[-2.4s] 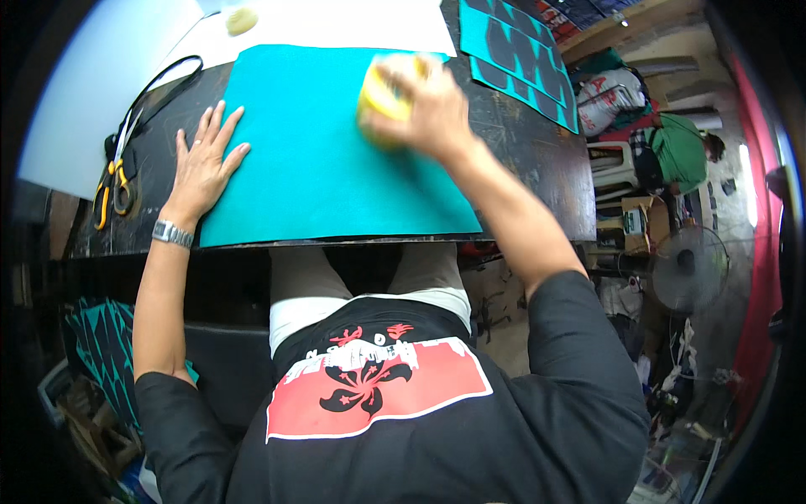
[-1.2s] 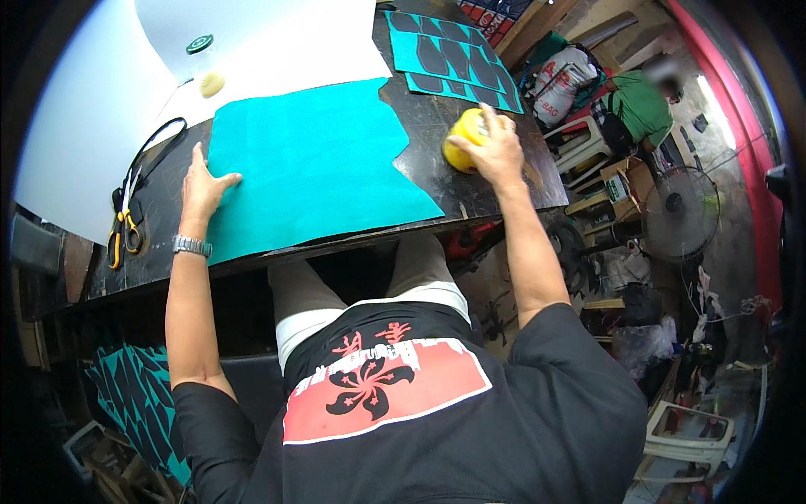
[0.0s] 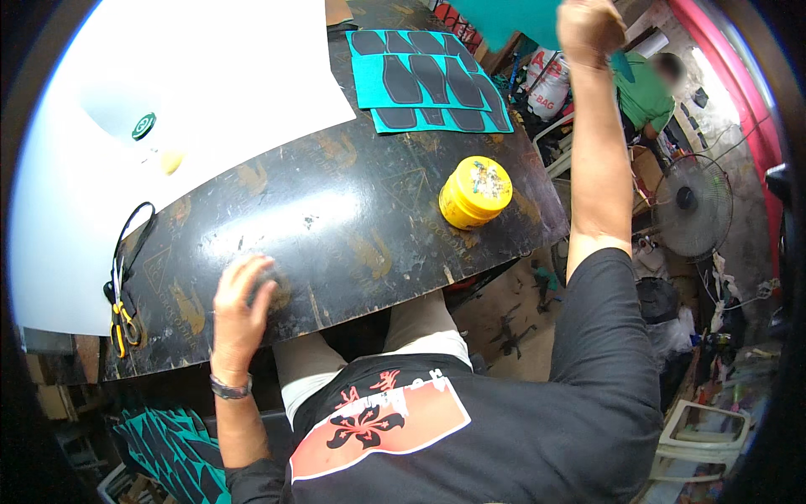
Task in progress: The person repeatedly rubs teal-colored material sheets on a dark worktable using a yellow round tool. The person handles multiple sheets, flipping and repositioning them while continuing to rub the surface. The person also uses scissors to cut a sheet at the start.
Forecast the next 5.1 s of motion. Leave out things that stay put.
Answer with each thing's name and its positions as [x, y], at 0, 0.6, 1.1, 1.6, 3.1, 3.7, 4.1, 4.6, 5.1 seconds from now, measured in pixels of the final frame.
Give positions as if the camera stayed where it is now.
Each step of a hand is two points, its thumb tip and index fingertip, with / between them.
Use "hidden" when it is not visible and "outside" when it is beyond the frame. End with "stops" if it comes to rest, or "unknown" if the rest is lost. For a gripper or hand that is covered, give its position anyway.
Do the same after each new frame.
yellow round jar: [475, 193] [475, 193] [475, 193] [467, 193] [481, 260] [340, 183] [390, 248] [320, 163] [203, 201]
teal sheet with black patches: [523, 19] [434, 70] [418, 98] stops
teal sheet with black patches: [174, 454] [174, 454] [174, 454] [177, 464] [299, 235] [292, 242] stops
left hand: [266, 286]/[265, 263] [306, 302]/[301, 279] [233, 354]/[228, 347] [194, 445]/[176, 455] [284, 177]/[291, 130] [310, 263]/[294, 218] [315, 276]/[298, 230] [319, 318]/[308, 267] [300, 320]/[305, 287]
right hand: outside [376, 66]/[384, 46] [432, 115]/[420, 89] [486, 153]/[495, 119] [482, 231]/[519, 164] [351, 190]/[356, 135] [385, 282]/[381, 222] [331, 145]/[344, 120] [213, 210]/[211, 165]

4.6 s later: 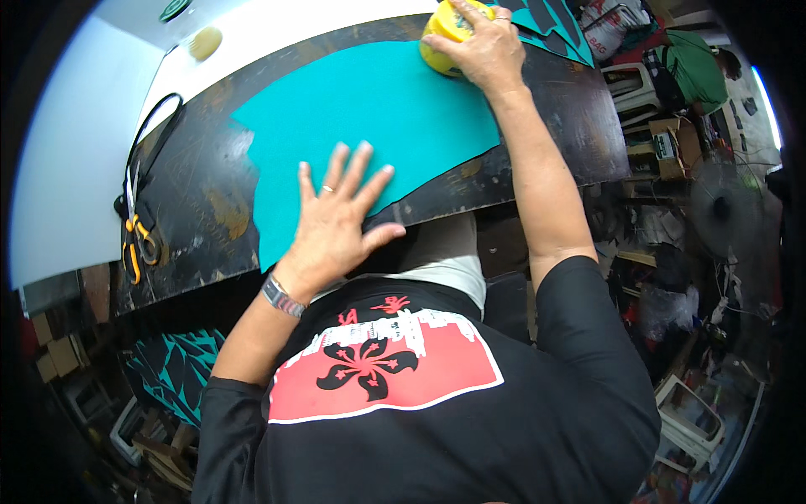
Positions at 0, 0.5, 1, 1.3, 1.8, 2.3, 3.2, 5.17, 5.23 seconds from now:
yellow round jar: [453, 37] [261, 74] [224, 103] [374, 49] [206, 150] [229, 146] [227, 192] [444, 53] [442, 50]
left hand: [386, 217]/[380, 158] [366, 218]/[374, 181] [361, 213]/[370, 180] [355, 215]/[366, 179] [347, 212]/[362, 176] [353, 219]/[371, 181] [290, 119]/[303, 82] [392, 245]/[398, 181] [392, 245]/[401, 180]
right hand: [430, 28]/[445, 8] [260, 93]/[262, 43] [232, 121]/[231, 68] [360, 46]/[382, 1] [219, 175]/[189, 131] [245, 164]/[222, 118] [248, 217]/[211, 174] [425, 50]/[453, 9] [421, 47]/[450, 7]

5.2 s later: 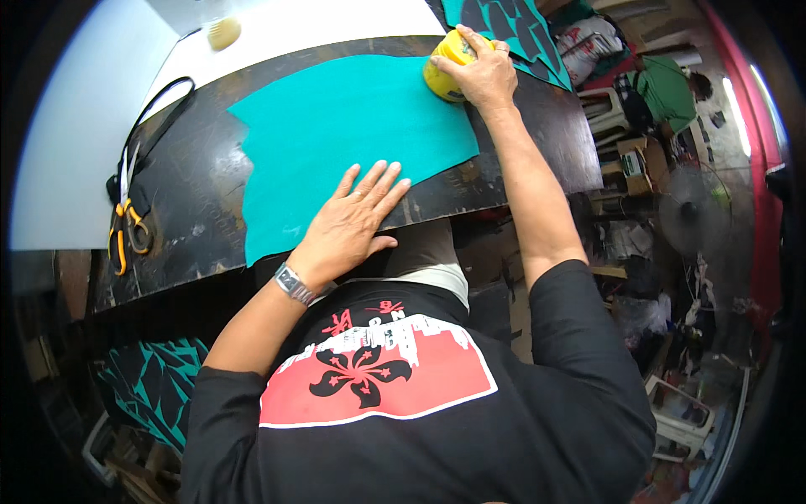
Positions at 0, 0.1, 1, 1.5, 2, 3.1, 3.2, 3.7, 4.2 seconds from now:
yellow round jar: [455, 66] [452, 63] [260, 195] [369, 55] [244, 131] [481, 134] [528, 128] [559, 138] [559, 138]
teal sheet with black patches: [349, 135] [349, 135] [349, 135] [349, 135] [349, 135] [349, 135] [349, 135] [350, 130] outside
left hand: [394, 241]/[404, 178] [394, 241]/[407, 177] [403, 208]/[408, 166] [409, 225]/[406, 169] [391, 210]/[403, 170] [292, 118]/[299, 86] [293, 118]/[296, 86] [268, 243]/[294, 202] [286, 170]/[290, 131]
right hand: [432, 63]/[459, 29] [427, 60]/[455, 27] [266, 226]/[224, 178] [344, 57]/[359, 16] [241, 160]/[230, 104] [458, 142]/[477, 96] [509, 124]/[535, 92] [398, 199]/[392, 138] outside

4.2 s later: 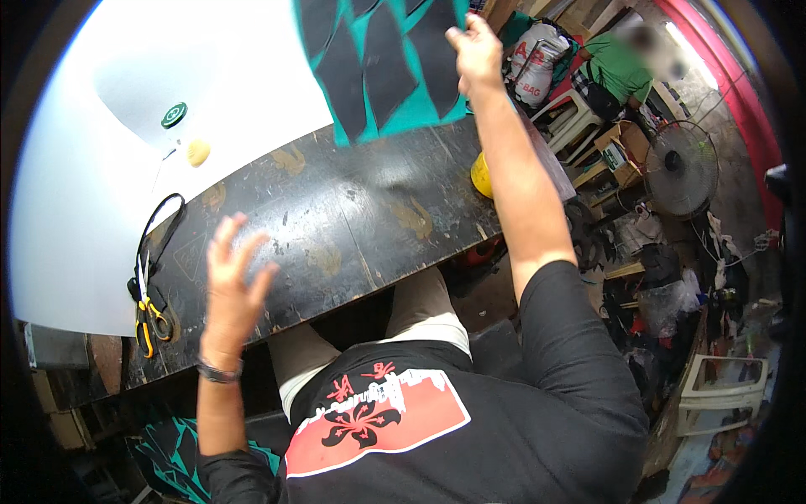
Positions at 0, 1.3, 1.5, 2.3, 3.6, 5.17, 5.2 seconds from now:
yellow round jar: [486, 174] [486, 174] [486, 174] [486, 174] [494, 161] [352, 261] [351, 259]
teal sheet with black patches: [384, 57] [429, 67] [426, 71] stops
teal sheet with black patches: [193, 459] [193, 459] [193, 459] [218, 475] [316, 219] stops
left hand: [264, 268]/[259, 237] [318, 276]/[302, 248] [283, 265]/[280, 255] [208, 438]/[193, 443] [338, 238]/[323, 197] [312, 261]/[284, 218] [312, 261]/[285, 218]
right hand: [445, 30]/[449, 14] [395, 67]/[414, 48] [378, 69]/[389, 47] [340, 167]/[335, 145] [471, 160]/[497, 123] [343, 274]/[328, 224] [342, 281]/[325, 231]

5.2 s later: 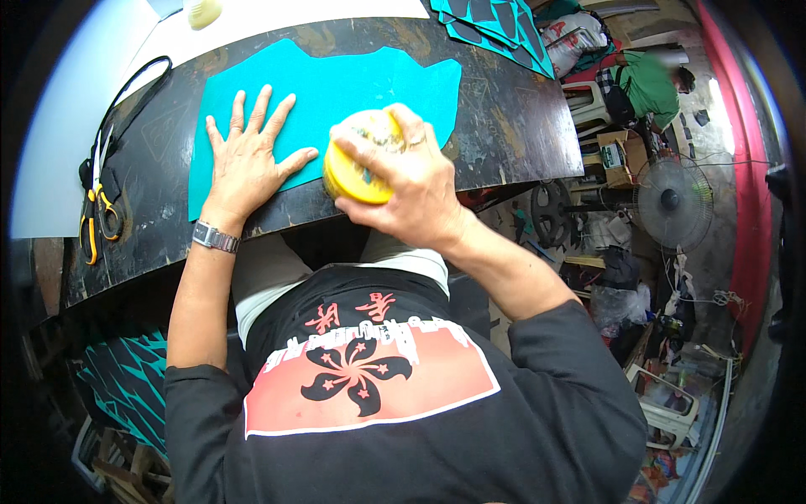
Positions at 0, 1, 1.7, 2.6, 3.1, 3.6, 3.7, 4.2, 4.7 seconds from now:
yellow round jar: [368, 157] [346, 38] [284, 50] [227, 179] [444, 112] [216, 167] [202, 175] [212, 173] [211, 81]
left hand: [309, 153]/[289, 98] [248, 126]/[247, 88] [237, 128]/[236, 93] [230, 138]/[234, 93] [332, 153]/[334, 114] [386, 175]/[391, 131] [386, 173]/[392, 132] [390, 169]/[390, 125] [383, 164]/[392, 128]
right hand: [350, 181]/[350, 117] [315, 52]/outside [267, 67]/[264, 24] [238, 220]/[192, 168] [427, 123]/[450, 72] [236, 196]/[186, 154] [217, 216]/[162, 179] [233, 210]/[170, 177] [210, 102]/[193, 50]

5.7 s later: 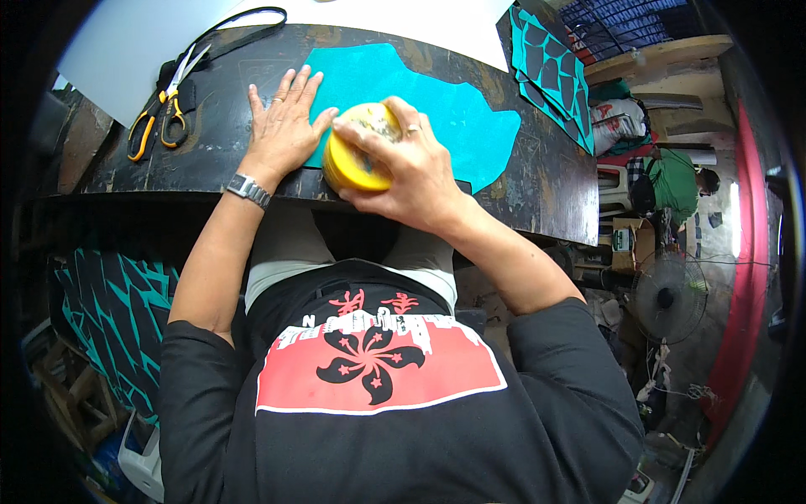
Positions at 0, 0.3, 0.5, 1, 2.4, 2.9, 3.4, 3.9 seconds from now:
yellow round jar: [365, 151] [415, 59] [413, 86] [461, 73] [521, 133] [555, 161] [603, 194] [603, 194]
teal sheet with black patches: [397, 113] [397, 113] [397, 113] [397, 113] [397, 113] [397, 113] [398, 95] [573, 55]
left hand: [326, 111]/[316, 75] [328, 116]/[323, 78] [329, 114]/[322, 76] [339, 122]/[334, 79] unknown
right hand: [354, 180]/[343, 120] [388, 65]/[407, 22] [390, 97]/[406, 46] [432, 70]/[455, 36] [495, 134]/[524, 103] [537, 150]/[591, 134] [511, 156]/[511, 125] [582, 79]/[593, 87]

